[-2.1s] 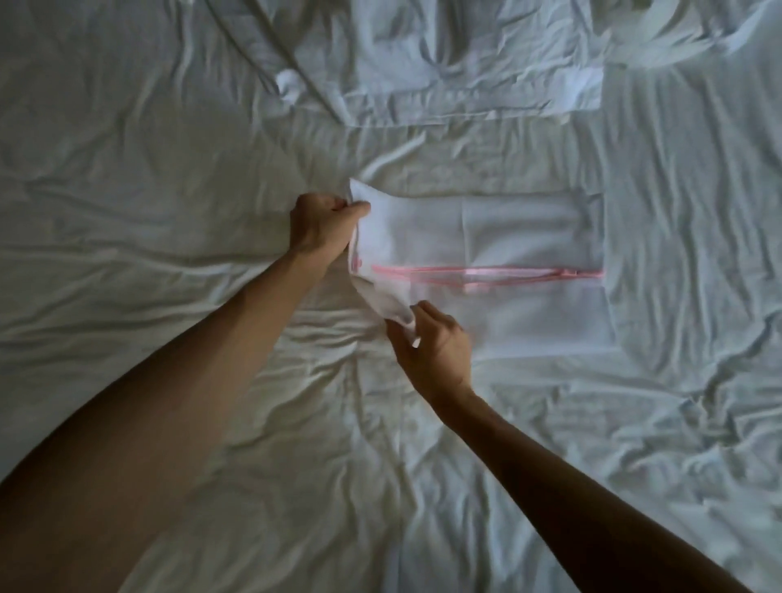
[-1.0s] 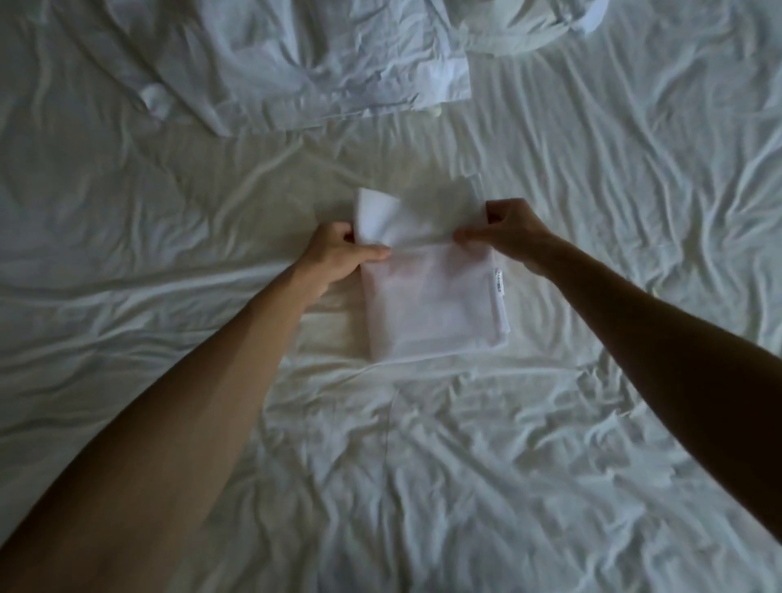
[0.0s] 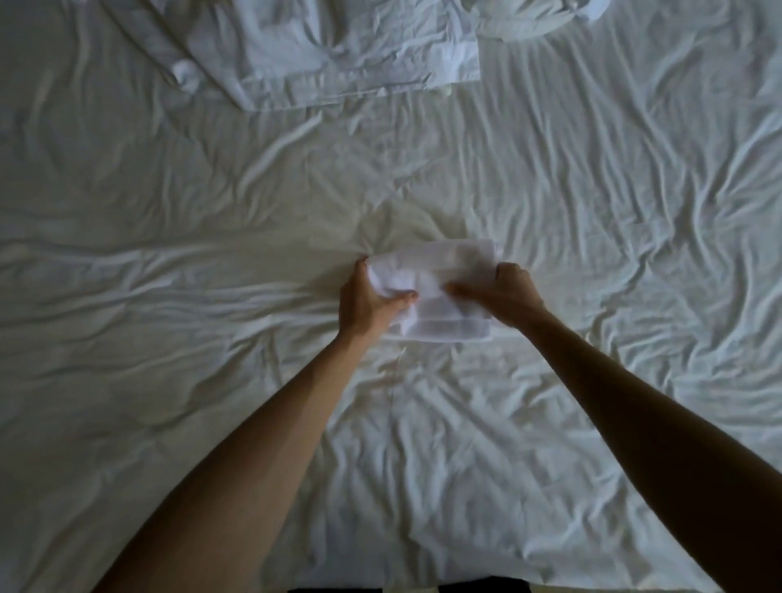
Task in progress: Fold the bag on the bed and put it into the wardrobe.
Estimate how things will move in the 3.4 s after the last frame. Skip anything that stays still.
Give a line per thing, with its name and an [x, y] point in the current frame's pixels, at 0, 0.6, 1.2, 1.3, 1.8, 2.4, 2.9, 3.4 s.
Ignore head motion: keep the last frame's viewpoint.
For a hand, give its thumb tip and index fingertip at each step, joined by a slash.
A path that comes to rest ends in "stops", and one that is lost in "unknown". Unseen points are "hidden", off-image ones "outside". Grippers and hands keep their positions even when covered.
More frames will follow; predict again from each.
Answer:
white mesh laundry bag with pink zipper: [434, 290] [347, 375] hidden hidden hidden hidden hidden hidden
left hand: [418, 294]/[378, 272] [295, 386]/[288, 391] unknown
right hand: [447, 288]/[482, 292] [376, 328]/[412, 348] unknown

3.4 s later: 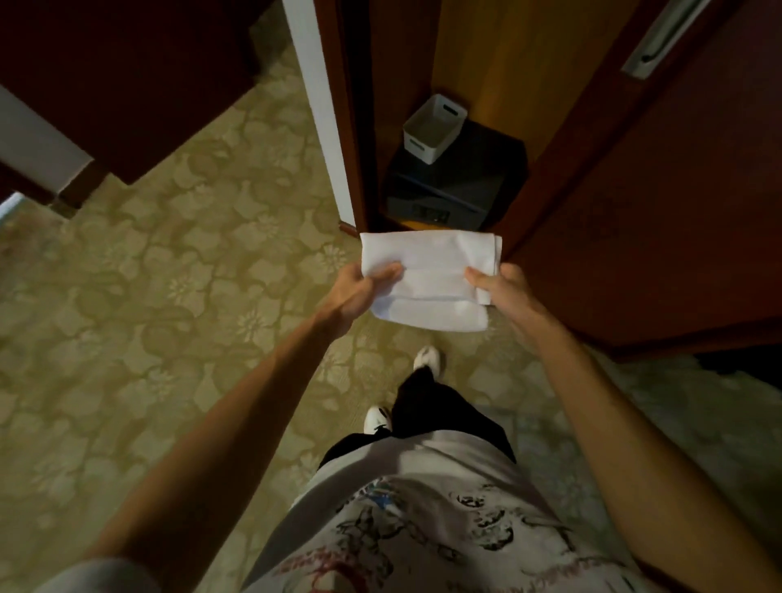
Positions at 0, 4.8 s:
white mesh laundry bag with pink zipper: [431, 280] [443, 99]
left hand: [400, 267]/[398, 267] [441, 101]/[434, 104]
right hand: [466, 270]/[464, 270] [456, 76]/[462, 84]

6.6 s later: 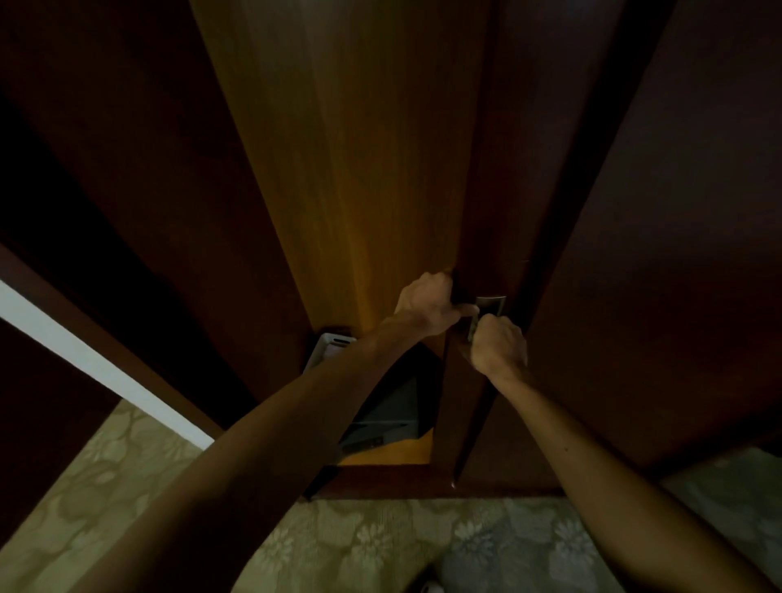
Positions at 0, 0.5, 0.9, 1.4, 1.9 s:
dark red wooden sliding wardrobe door: [507, 245] [468, 251] [407, 248] [330, 254] [276, 262]
left hand: [474, 305]/[455, 289] [415, 305]/[394, 288] [329, 307]/[314, 276] [232, 310]/[218, 310] [199, 280]/[175, 300]
right hand: [482, 331]/[481, 335] [415, 336]/[422, 335] [332, 341]/[339, 340] [250, 350]/[265, 339] [204, 353]/[222, 346]

